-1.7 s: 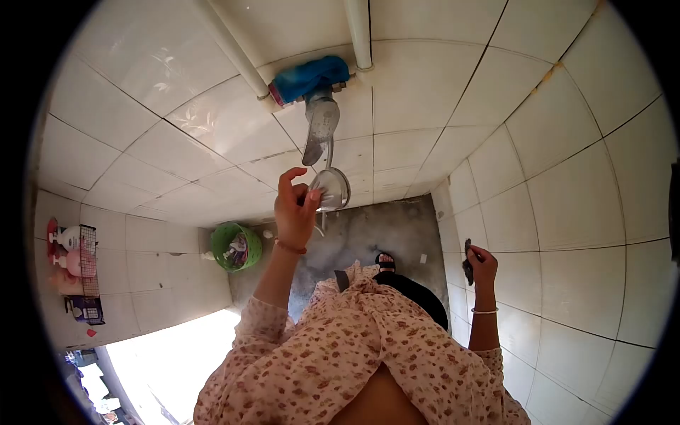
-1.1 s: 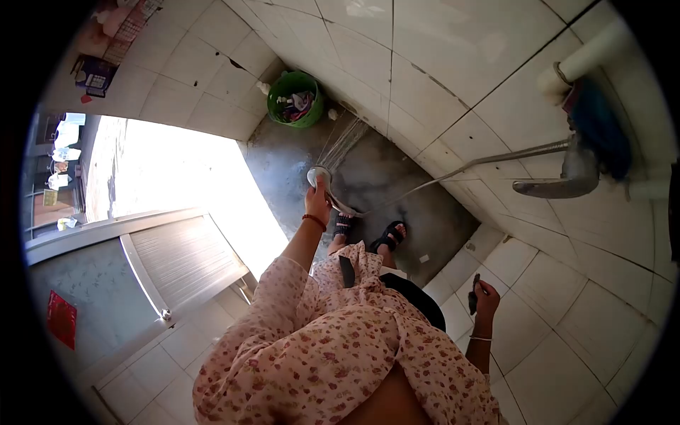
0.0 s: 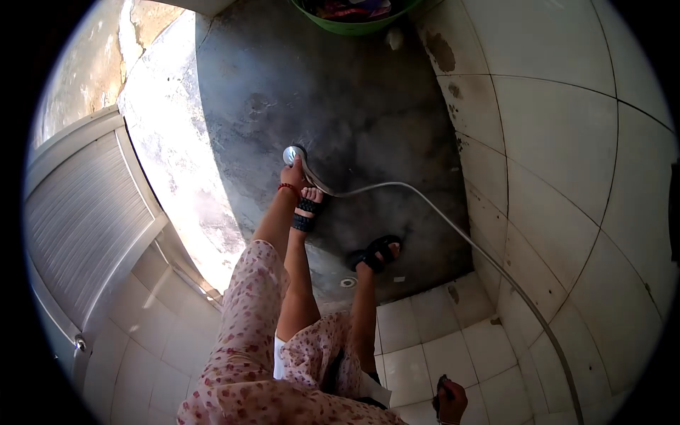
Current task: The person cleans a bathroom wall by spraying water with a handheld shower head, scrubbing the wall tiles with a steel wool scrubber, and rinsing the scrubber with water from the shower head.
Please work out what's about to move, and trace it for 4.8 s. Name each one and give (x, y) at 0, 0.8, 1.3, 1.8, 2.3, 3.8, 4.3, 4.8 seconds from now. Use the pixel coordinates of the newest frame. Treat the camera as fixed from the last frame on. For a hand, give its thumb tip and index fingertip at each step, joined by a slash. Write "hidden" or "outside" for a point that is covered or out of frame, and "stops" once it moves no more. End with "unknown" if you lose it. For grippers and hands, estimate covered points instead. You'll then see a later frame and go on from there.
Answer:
steel wool scrubber: (441, 393) (442, 390) outside outside outside (482, 421) outside hidden
left hand: (299, 155)/(301, 163) (290, 193)/(293, 190) (210, 306)/(199, 284) (242, 385)/(230, 371) (222, 383)/(215, 366) (213, 403)/(200, 385) (214, 403)/(200, 382) (186, 374)/(176, 340)
right hand: (441, 390)/(446, 383) (442, 388)/(446, 381) outside/(475, 422) outside outside (480, 423)/(486, 416) outside unknown

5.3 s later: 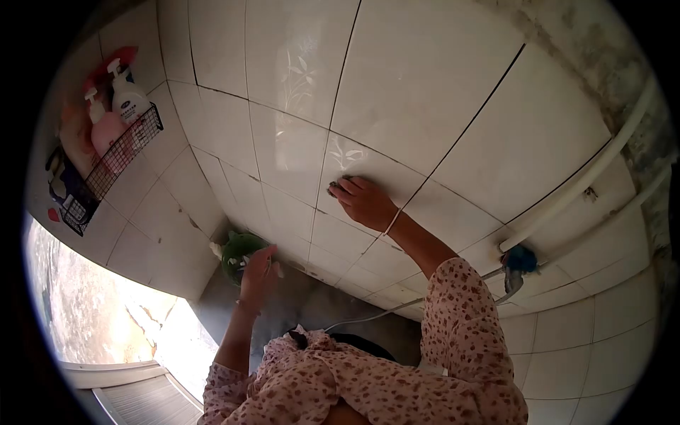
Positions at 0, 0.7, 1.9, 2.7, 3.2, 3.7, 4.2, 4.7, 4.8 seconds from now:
steel wool scrubber: (340, 187) (388, 164) (509, 56) (562, 97) (541, 87) (546, 81) (541, 94) (561, 136) (557, 89)
left hand: (274, 265)/(274, 249) (350, 208)/(356, 179) (507, 84)/(510, 45) (556, 116)/(570, 91) (534, 108)/(548, 85) (545, 103)/(552, 75) (537, 110)/(549, 89) (555, 155)/(568, 134) (552, 106)/(565, 82)
right hand: (341, 200)/(335, 189) (383, 174)/(384, 170) (523, 313)/(520, 309) (531, 306)/(528, 301) (530, 302)/(527, 298) (530, 305)/(526, 301) (521, 294)/(523, 295) (497, 292)/(508, 302) (498, 292)/(509, 302)

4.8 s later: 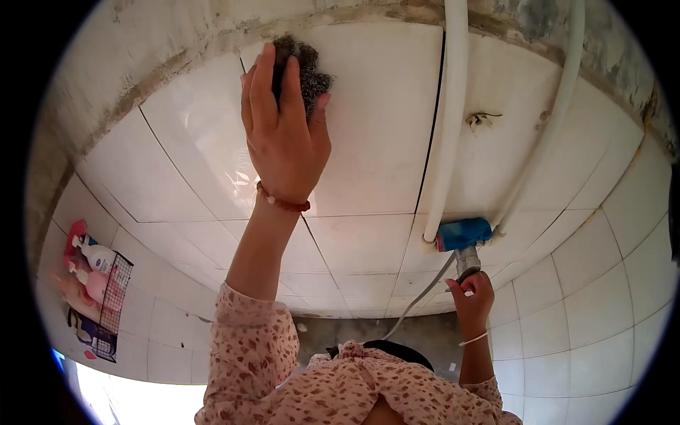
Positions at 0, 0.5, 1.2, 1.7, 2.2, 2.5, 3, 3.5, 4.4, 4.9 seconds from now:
steel wool scrubber: (299, 74) (305, 78) (418, 66) (393, 52) (377, 76) (266, 94) (419, 147) (400, 116) (382, 221) (360, 239)
left hand: (317, 92)/(295, 59) (325, 100)/(313, 62) (420, 99)/(423, 65) (403, 91)/(400, 50) (386, 108)/(386, 68) (280, 113)/(259, 83) (407, 167)/(424, 145) (389, 138)/(417, 117) (385, 227)/(398, 216) (361, 246)/(372, 238)

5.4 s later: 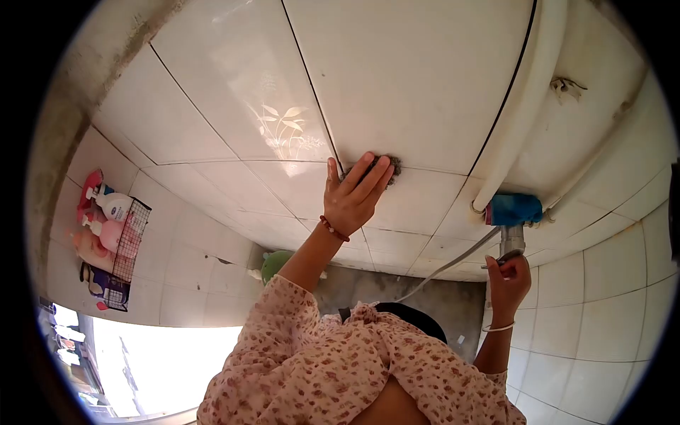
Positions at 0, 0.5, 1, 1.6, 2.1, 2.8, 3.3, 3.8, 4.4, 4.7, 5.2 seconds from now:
steel wool scrubber: (378, 170) (382, 145) (377, 126) (325, 137) (339, 173) (385, 186) (239, 147) (236, 128) (243, 141) (192, 134) (157, 113)
left hand: (375, 175)/(388, 162) (378, 153)/(387, 135) (374, 142)/(387, 119) (326, 150)/(327, 126) (339, 181)/(348, 175) (387, 196)/(397, 194) (249, 156)/(235, 139) (252, 141)/(242, 124) (259, 152)/(238, 135) (206, 143)/(187, 127) (169, 123)/(154, 108)

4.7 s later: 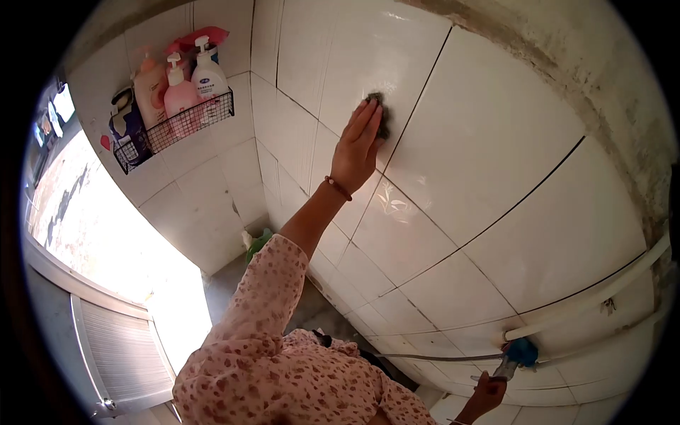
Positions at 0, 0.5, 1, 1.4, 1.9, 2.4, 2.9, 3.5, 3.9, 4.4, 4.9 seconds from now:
steel wool scrubber: (375, 117) (367, 66) (373, 111) (374, 161) (368, 182) (340, 169) (414, 152) (543, 250) (539, 247) (502, 337) (561, 332)
left hand: (377, 136)/(381, 108) (365, 85)/(372, 59) (367, 129)/(378, 108) (373, 181)/(380, 158) (370, 199)/(376, 181) (348, 181)/(337, 160) (424, 174)/(419, 143) (532, 267)/(550, 254) (528, 263)/(547, 244) (492, 347)/(510, 337) (523, 340)/(540, 308)
right hand: (488, 371)/(488, 383) (486, 370)/(485, 389) (486, 370)/(486, 386) (490, 373)/(490, 384) (487, 373)/(488, 384) (488, 374)/(488, 387) (484, 373)/(487, 386) (481, 373)/(486, 385) (482, 374)/(487, 385) (482, 376)/(495, 368) (540, 340)/(569, 331)

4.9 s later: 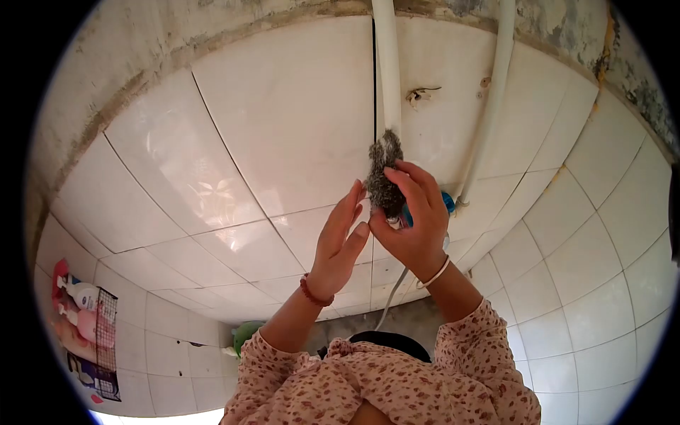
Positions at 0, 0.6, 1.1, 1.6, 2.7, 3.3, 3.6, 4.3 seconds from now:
steel wool scrubber: (387, 177) (432, 179) (459, 90) (423, 55) (420, 68) (456, 60) (455, 56) (435, 46)
left hand: (364, 224)/(354, 183) (300, 185)/(292, 155) (302, 185)/(288, 156) stops
right hand: (382, 205)/(388, 170) (429, 190)/(440, 157) (474, 115)/(458, 87) (449, 76)/(434, 60) (428, 81)/(424, 64) (462, 70)/(459, 56) (459, 66)/(455, 54) (448, 57)/(443, 46)

